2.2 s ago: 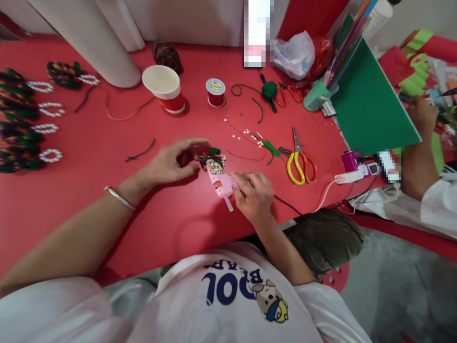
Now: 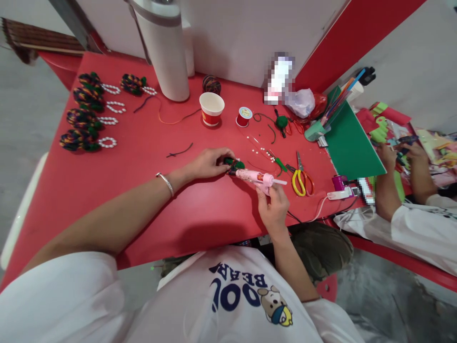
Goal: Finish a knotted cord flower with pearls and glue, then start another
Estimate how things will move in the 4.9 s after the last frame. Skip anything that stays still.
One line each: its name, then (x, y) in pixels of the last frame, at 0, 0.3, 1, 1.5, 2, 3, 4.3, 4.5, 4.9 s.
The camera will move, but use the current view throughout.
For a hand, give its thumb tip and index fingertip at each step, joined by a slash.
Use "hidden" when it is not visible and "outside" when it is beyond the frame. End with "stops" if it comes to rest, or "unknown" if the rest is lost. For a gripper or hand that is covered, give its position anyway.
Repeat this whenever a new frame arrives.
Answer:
pink hot glue gun: (258, 179) (257, 176) (244, 185) (243, 185) (249, 184) (243, 188) (327, 118) (340, 107) (357, 73)
left hand: (228, 167)/(234, 160) (228, 166)/(235, 160) (229, 166)/(236, 160) (229, 166)/(236, 159) (228, 166)/(237, 159) (231, 172)/(241, 163) (227, 155)/(229, 159) (230, 157)/(232, 159) (233, 159)/(228, 162)
right hand: (258, 189)/(261, 182) (257, 184)/(260, 179) (254, 193)/(250, 181) (255, 193)/(250, 182) (257, 192)/(255, 179) (254, 196)/(250, 184) unknown

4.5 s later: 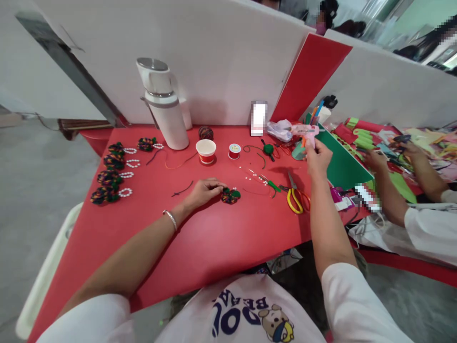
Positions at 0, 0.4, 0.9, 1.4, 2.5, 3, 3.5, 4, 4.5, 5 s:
pink hot glue gun: (306, 132) (310, 108) (296, 164) stops
left hand: (224, 187)/(226, 188) (226, 189)/(224, 191) (226, 184)/(219, 193) (224, 181)/(222, 184) (234, 198)/(229, 183) (227, 200)/(229, 181) (228, 201)/(230, 182) (228, 199)/(224, 181) (222, 202)/(220, 183) (213, 192)/(218, 189)
right hand: (308, 137)/(304, 138) (317, 115)/(304, 124) (298, 167)/(298, 168) (268, 174)/(264, 170) (235, 190)/(227, 179) (230, 192)/(224, 177) (231, 192)/(225, 178) (230, 196)/(224, 184) (234, 195)/(225, 189) (231, 196)/(226, 195)

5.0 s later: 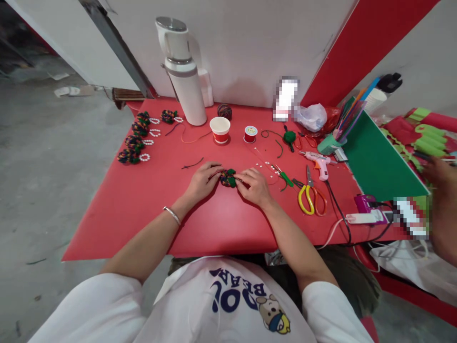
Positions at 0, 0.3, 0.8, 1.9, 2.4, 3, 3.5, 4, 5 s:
scissors with yellow and red handles: (310, 194) (310, 194) (310, 194) (310, 194) (310, 194) (307, 193) (325, 197) (233, 218) (229, 208)
left hand: (220, 172)/(225, 170) (221, 173)/(223, 173) (220, 172)/(220, 176) stops
right hand: (236, 180)/(232, 178) (234, 182)/(231, 179) (233, 183)/(231, 179) (231, 184)/(230, 181) (233, 182)/(231, 180) (310, 204)/(315, 194) (315, 198)/(338, 190) (232, 199)/(214, 214) (230, 189)/(215, 203)

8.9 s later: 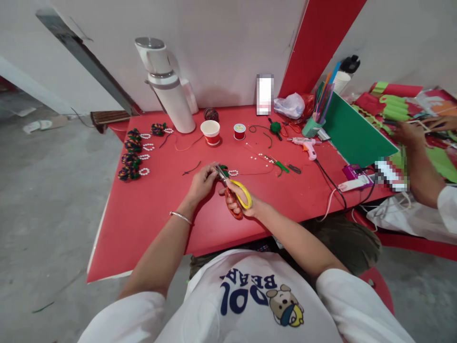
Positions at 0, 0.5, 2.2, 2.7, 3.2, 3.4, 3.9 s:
scissors with yellow and red handles: (234, 191) (236, 191) (290, 176) (289, 192) (293, 189) stops
right hand: (226, 178)/(222, 194) (226, 176)/(222, 192) (284, 176)/(291, 164) (286, 193)/(281, 179) (257, 183)/(250, 179) (244, 182)/(239, 179) (239, 185)/(236, 184)

